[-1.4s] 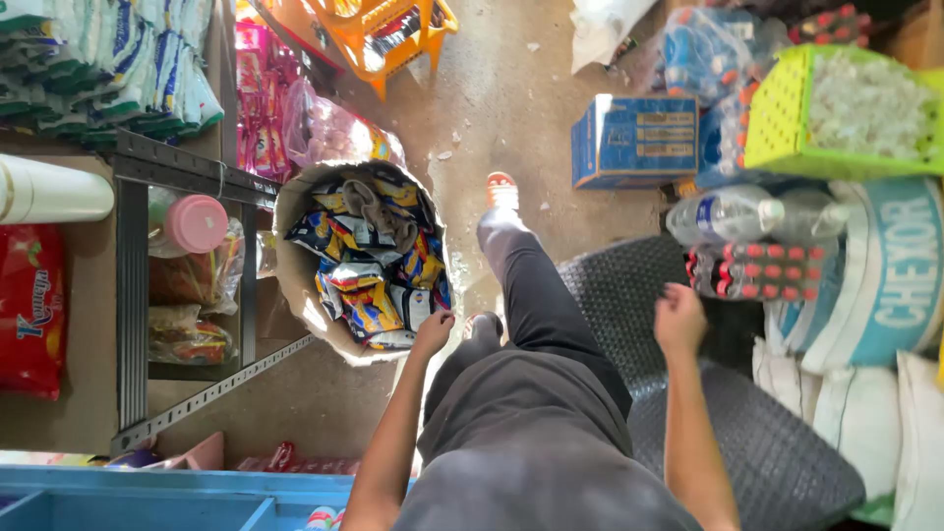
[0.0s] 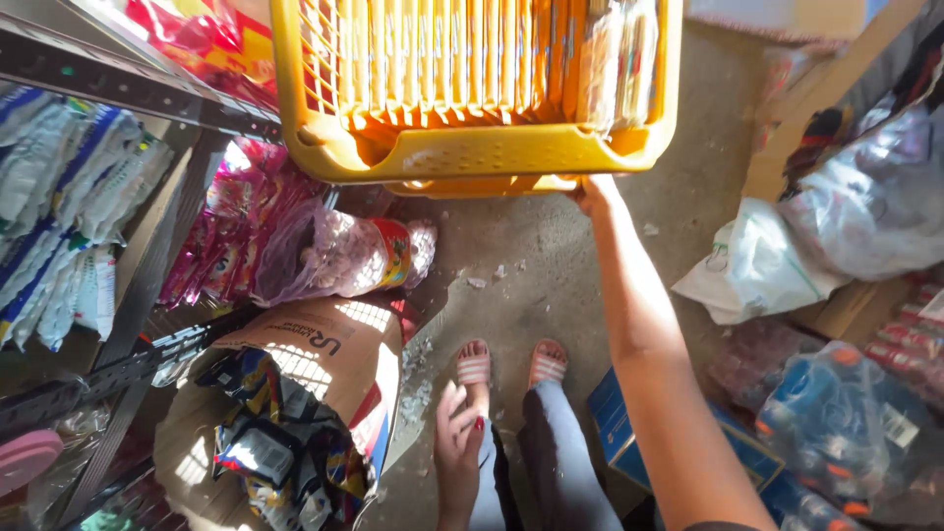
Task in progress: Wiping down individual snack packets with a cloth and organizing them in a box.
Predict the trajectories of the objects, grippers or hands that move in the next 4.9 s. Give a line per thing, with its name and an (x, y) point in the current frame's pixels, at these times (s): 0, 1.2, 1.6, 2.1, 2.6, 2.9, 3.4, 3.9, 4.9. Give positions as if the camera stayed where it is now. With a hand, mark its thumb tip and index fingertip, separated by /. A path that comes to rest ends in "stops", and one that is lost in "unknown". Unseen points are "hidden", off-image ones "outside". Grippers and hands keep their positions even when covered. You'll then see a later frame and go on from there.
orange tiered plastic basket rack: (475, 66) (521, 143) (605, 181) (717, 240) (704, 256) (698, 234) (707, 276) (648, 307) (672, 332)
left hand: (477, 423)/(450, 388) (412, 248)/(347, 229) (421, 246)/(369, 197) (427, 228)/(416, 148) (395, 248)/(362, 199) (427, 382)/(395, 352) (412, 395)/(376, 365) (415, 337)/(357, 323) (392, 361)/(352, 337)
right hand: (573, 154)/(569, 153) (604, 208)/(592, 205) (622, 271)/(606, 260) (629, 335)/(612, 317) (684, 363)/(673, 342) (798, 279)/(848, 255) (811, 250)/(830, 243) (825, 198)/(806, 186) (809, 241)/(795, 213)

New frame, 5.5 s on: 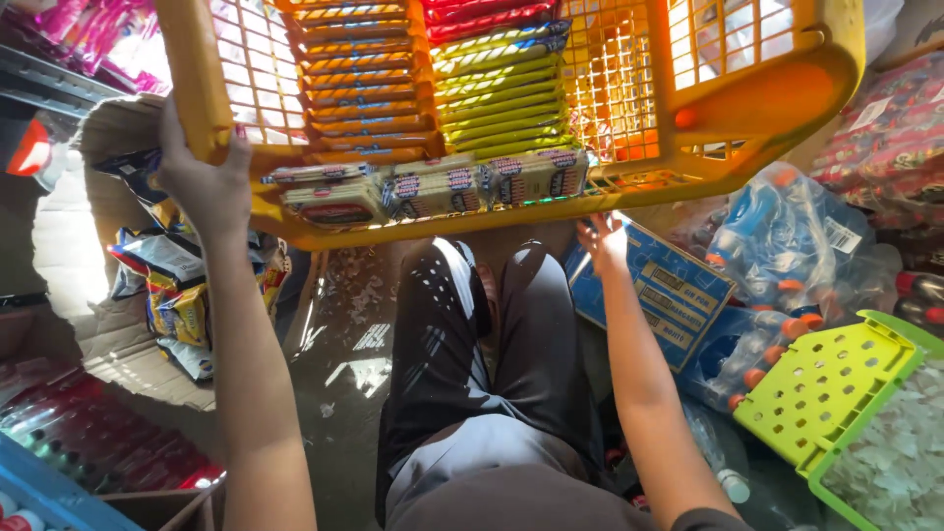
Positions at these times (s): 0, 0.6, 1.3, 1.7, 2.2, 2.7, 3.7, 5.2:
orange tiered plastic basket rack: (494, 89) (318, 100) stops
cardboard box of snack packets: (162, 265) (162, 265) (162, 265) (162, 265) (209, 240) (184, 227) (187, 348) (451, 287)
left hand: (240, 133)/(183, 90) (380, 397)/(371, 408) (368, 436)/(366, 417) (346, 413)/(338, 401) (135, 429)/(153, 411) (152, 405)/(157, 406) unknown
right hand: (597, 215)/(602, 209) (574, 463)/(568, 450) (561, 411)/(552, 417) (571, 402)/(563, 412) (336, 310)/(344, 291) (227, 240)/(233, 210) (339, 475)/(322, 391) unknown

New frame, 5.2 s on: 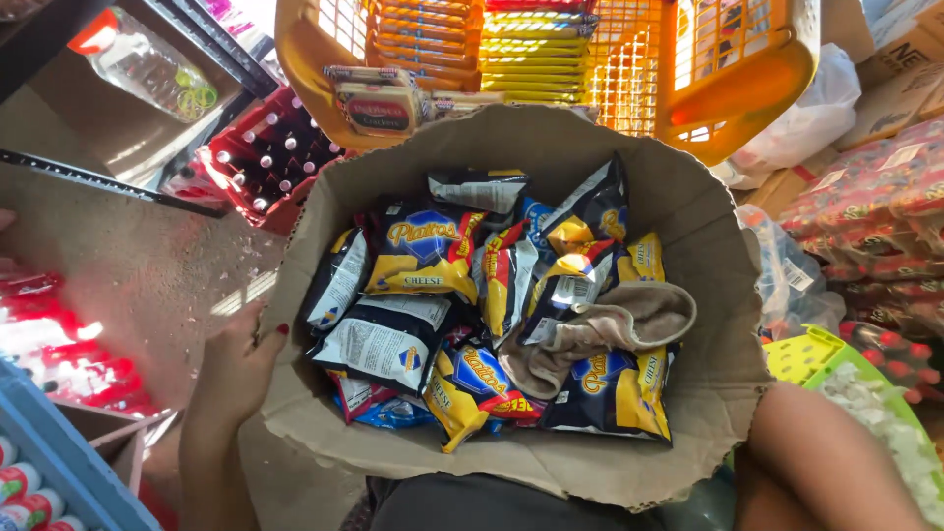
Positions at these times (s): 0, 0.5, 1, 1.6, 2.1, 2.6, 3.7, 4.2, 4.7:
cardboard box of snack packets: (516, 302) (515, 311) (513, 323) stops
beige cloth: (605, 327) (605, 327) (605, 327) (605, 327) (605, 327) (605, 327) (604, 378) (560, 454) (535, 489)
left hand: (282, 332)/(276, 302) (306, 226)/(304, 174) outside outside unknown

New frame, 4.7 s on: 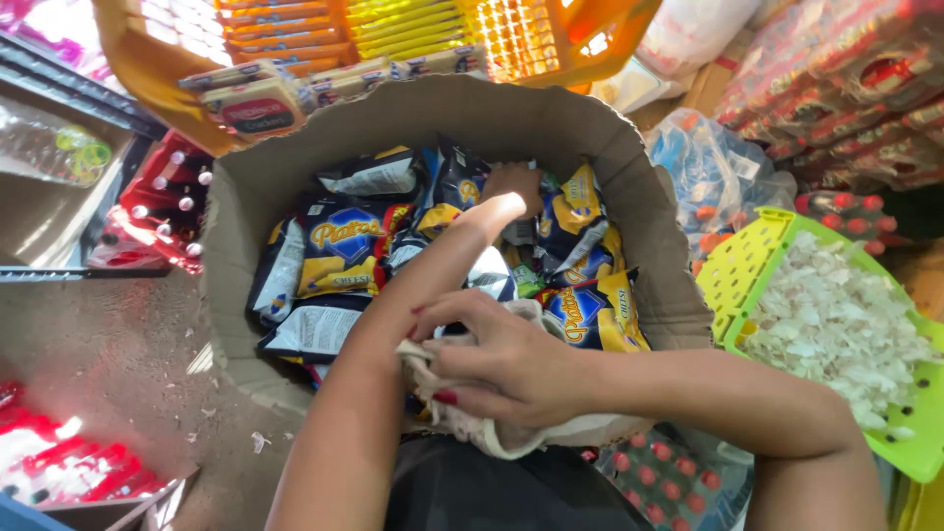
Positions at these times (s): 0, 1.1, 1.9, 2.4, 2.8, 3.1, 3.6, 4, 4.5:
beige cloth: (479, 398) (572, 186) (528, 198) (670, 243) (660, 247) (652, 244) (619, 220) (591, 227) (554, 103)
brown snack packet: hidden (446, 140) (409, 154) (391, 161) (391, 161) (391, 161) (391, 161) (391, 161) hidden
navy and yellow Piattos chip bag: (572, 218) (572, 218) (603, 203) (623, 193) (610, 190) (595, 189) (556, 193) (535, 158) hidden
green Fudgee Barr packet: (525, 277) (525, 277) (525, 277) (493, 255) (495, 266) (518, 274) hidden hidden hidden
left hand: (531, 197)/(536, 178) (429, 88)/(451, 92) (407, 189)/(415, 171) (457, 284)/(461, 267) (485, 275)/(499, 251) (533, 250)/(527, 249) (544, 242)/(542, 248) (530, 242)/(514, 253) outside
right hand: (443, 400)/(440, 380) (629, 87)/(635, 59) (463, 282)/(421, 219) (627, 186)/(618, 142) (627, 192)/(642, 136) (604, 189)/(622, 140) (557, 168)/(582, 138) (560, 96)/(560, 76) outside

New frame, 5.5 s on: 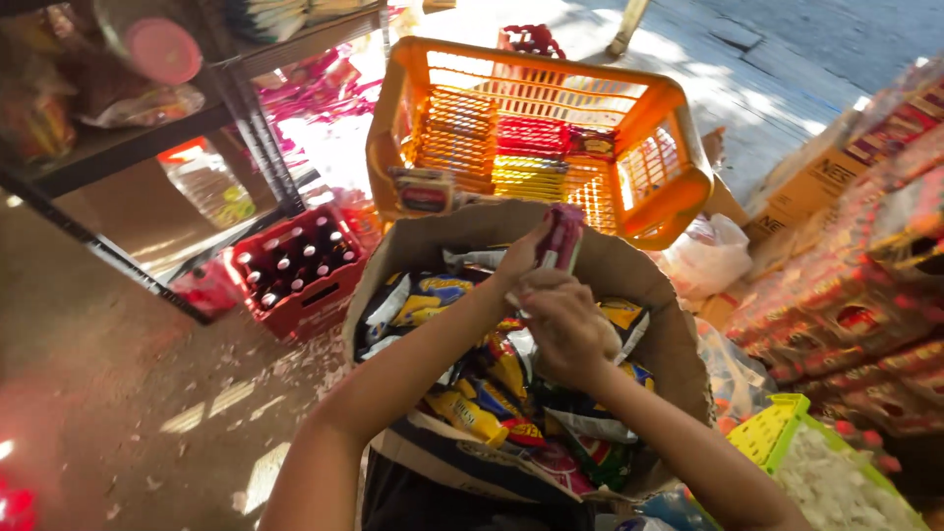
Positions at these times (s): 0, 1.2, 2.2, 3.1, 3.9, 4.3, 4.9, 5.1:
beige cloth: (561, 310) (590, 313) (589, 330) (561, 339) (572, 339) (587, 335) (590, 326) (561, 342)
magenta snack packet: (561, 240) (558, 279) (553, 279) (559, 259) (559, 279) (570, 283) (567, 283) (559, 244)
left hand: (548, 212)/(576, 226) (563, 243)/(589, 253) (562, 251)/(585, 258) (543, 243)/(552, 252) (563, 250)/(571, 252) (574, 259)/(568, 243) (570, 261)/(566, 238) (552, 240)/(547, 218)
right hand: (529, 317)/(527, 300) (583, 252)/(593, 238) (591, 256)/(596, 245) (558, 292)/(566, 276) (580, 287)/(593, 271) (590, 267)/(604, 254) (595, 264)/(611, 250) (551, 306)/(559, 286)

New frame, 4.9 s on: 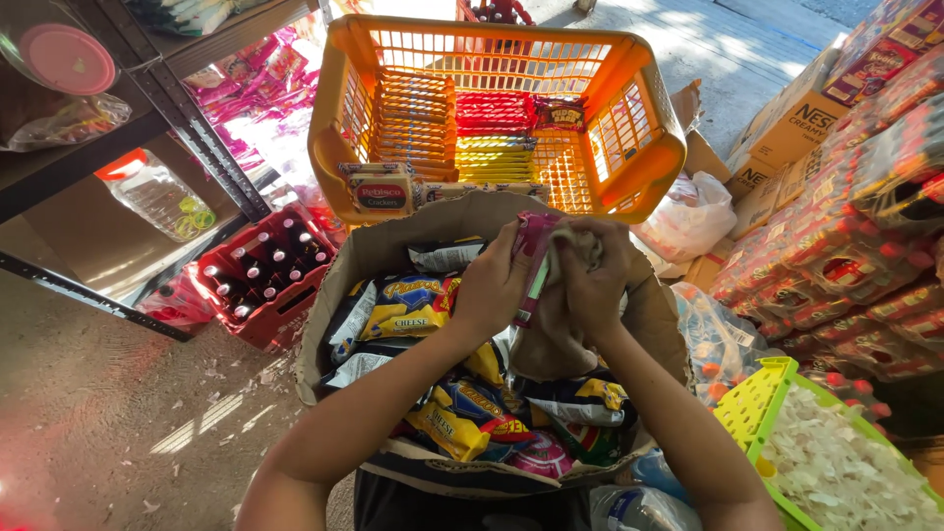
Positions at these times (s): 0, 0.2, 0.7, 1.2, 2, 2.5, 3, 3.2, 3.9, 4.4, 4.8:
beige cloth: (561, 310) (532, 330) (559, 320) (505, 345) (533, 309) (518, 330) (521, 324) (525, 323) (558, 320) (557, 316) (561, 305)
magenta snack packet: (533, 268) (520, 229) (523, 308) (473, 278) (495, 280) (505, 269) (506, 259) (511, 257) (508, 274) stops
left hand: (533, 246)/(528, 222) (511, 227)/(505, 203) (512, 281)/(527, 281) (449, 271)/(466, 269) (495, 252)/(514, 227) (515, 296)/(510, 243) (505, 288)/(506, 232) (512, 285)/(512, 239) (524, 292)/(523, 247) (523, 289)/(523, 246) (519, 262)/(507, 228)
right hand: (559, 246)/(574, 230) (519, 294)/(524, 273) (555, 254)/(556, 249) (480, 328)/(482, 304) (529, 248)/(538, 231) (509, 278)/(512, 260) (518, 271)/(524, 256) (521, 270)/(530, 254) (528, 265)/(543, 251) (530, 266)/(542, 250) (539, 250)/(551, 238)

